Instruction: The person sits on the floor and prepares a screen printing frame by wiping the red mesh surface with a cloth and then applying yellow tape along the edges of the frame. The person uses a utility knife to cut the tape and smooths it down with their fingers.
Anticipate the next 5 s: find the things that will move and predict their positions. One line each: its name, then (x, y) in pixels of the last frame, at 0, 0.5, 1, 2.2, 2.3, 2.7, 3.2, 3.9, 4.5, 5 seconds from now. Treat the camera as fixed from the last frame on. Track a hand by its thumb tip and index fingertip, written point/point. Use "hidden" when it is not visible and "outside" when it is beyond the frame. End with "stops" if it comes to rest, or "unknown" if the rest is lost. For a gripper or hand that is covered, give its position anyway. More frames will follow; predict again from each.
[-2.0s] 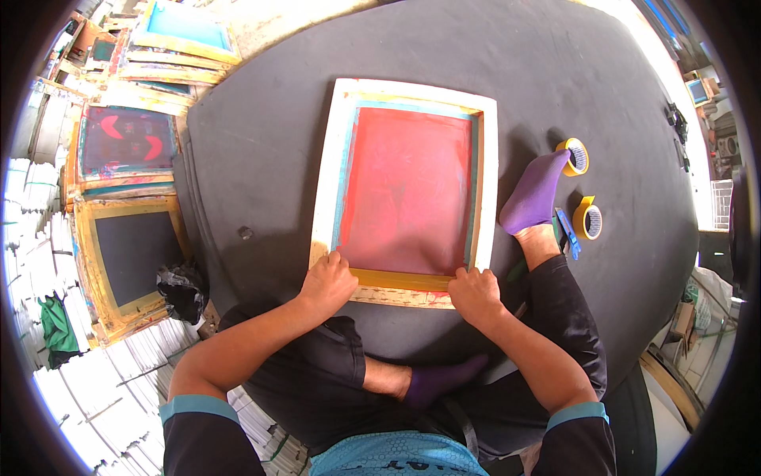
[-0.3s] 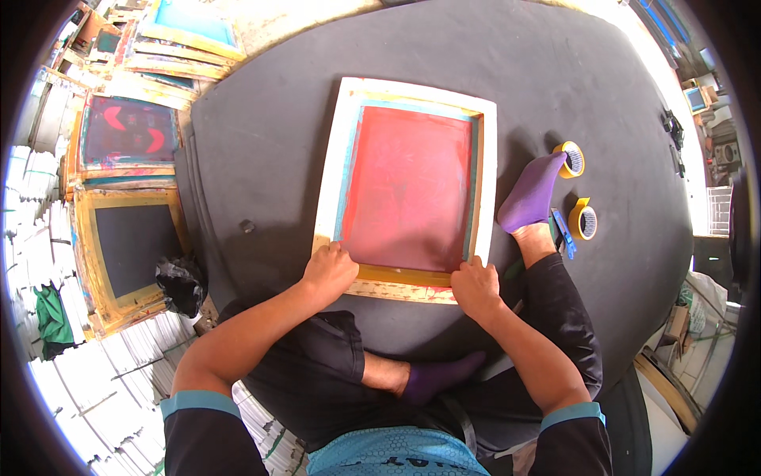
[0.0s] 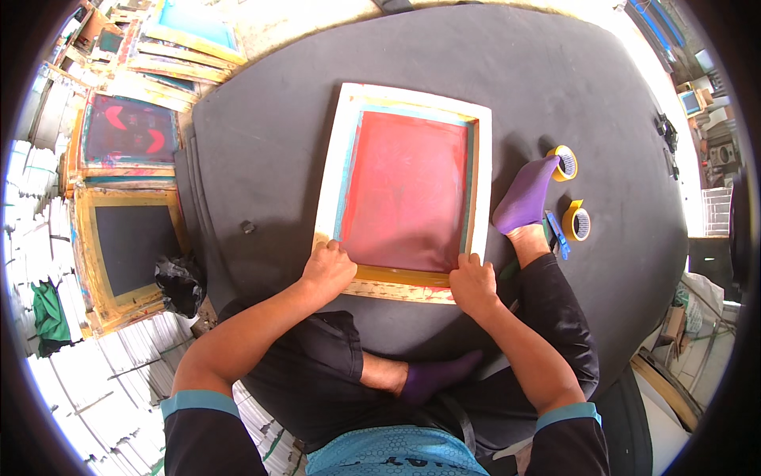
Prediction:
strip of yellow tape: (403, 276) (402, 275) (410, 276) (405, 273) (404, 273) (400, 271) (366, 268) (412, 273) (398, 272) (398, 271)
left hand: (337, 272)/(333, 270) (345, 271)/(340, 263) (383, 303)/(382, 273) (378, 298)/(380, 274) (379, 298)/(382, 275) (365, 299)/(362, 269) (318, 255)/(312, 252) (324, 254)/(316, 261) (364, 284)/(360, 258) (369, 296)/(360, 266)
right hand: (458, 283)/(460, 282) (459, 264)/(453, 262) (459, 264)/(456, 263) (433, 268)/(436, 270) (430, 269)/(434, 271) (434, 269)/(442, 273) (382, 266)/(385, 267) (346, 263)/(348, 263) (430, 267)/(441, 276) (434, 271)/(454, 270)

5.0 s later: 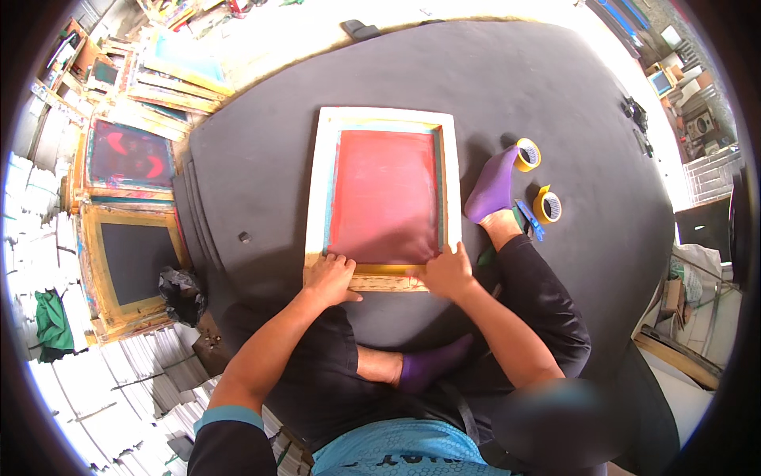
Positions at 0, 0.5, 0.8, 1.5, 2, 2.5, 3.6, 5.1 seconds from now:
left hand: (359, 297)/(349, 270) (441, 301)/(437, 270) (414, 301)/(416, 272) (345, 291)/(342, 271) (344, 288)/(336, 266) (344, 285)/(335, 264) (362, 294)/(354, 274) (354, 288)/(336, 272)
right hand: (417, 267)/(436, 265) (452, 271)/(444, 269) (432, 265)/(432, 263) (428, 269)/(430, 269) (402, 275)/(419, 271) (397, 291)/(409, 265) (394, 294)/(403, 268) (405, 276)/(419, 259)

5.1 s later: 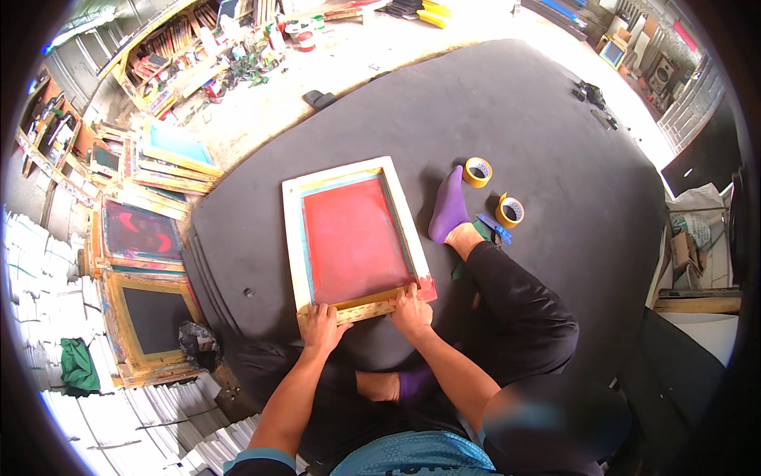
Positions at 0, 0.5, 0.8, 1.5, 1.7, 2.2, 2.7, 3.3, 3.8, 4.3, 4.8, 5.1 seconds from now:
wooden screen printing frame with red mesh: (354, 239) (349, 236) (347, 238) (346, 240) (348, 240) (340, 239) (336, 238) (346, 240) stops
blue utility knife: (495, 227) (495, 227) (495, 227) (495, 227) (495, 227) (495, 227) (495, 227) (495, 227) (495, 227) (479, 223) (508, 218) (509, 216)
left hand: (350, 325)/(332, 313) (345, 326)/(329, 309) (337, 328)/(324, 311) (322, 301)/(304, 279) (316, 304)/(298, 279) (307, 306)/(295, 282) (309, 304)/(294, 282) (306, 300)/(290, 279) (364, 327)/(352, 303) (368, 319)/(356, 306) (405, 308)/(393, 292) (417, 303)/(404, 290)
right hand: (394, 306)/(403, 289) (402, 296)/(404, 286) (409, 298)/(408, 283) (425, 304)/(415, 282) (431, 303)/(427, 281) (374, 331)/(369, 305) (334, 342)/(327, 322) (344, 331)/(347, 311) (423, 254)/(428, 242) (486, 233)/(489, 228) (497, 228)/(508, 221) (500, 228)/(508, 221)

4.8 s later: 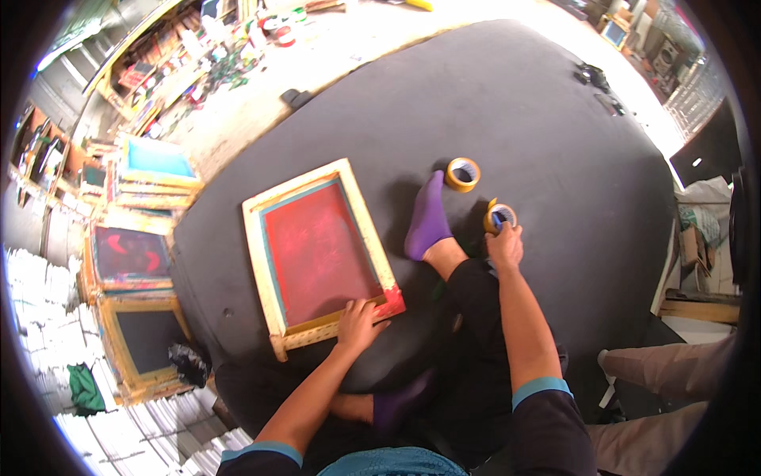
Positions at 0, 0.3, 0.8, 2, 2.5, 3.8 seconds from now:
yellow tape roll with loose end: (501, 219) (499, 218) (491, 218) (373, 319) (379, 326) (396, 330)
blue utility knife: (499, 224) (501, 221) (494, 227) (409, 331) (394, 324) (417, 301)
left hand: (386, 324)/(372, 307) (397, 318)/(384, 305) (397, 304)/(382, 288) (367, 290)/(368, 282) (340, 300)/(341, 301) (298, 304)/(299, 308)
right hand: (488, 234)/(501, 226) (491, 234)/(501, 225) (490, 232)/(496, 224) (409, 327)/(406, 316) (396, 330)/(397, 304) (406, 323)/(410, 286)

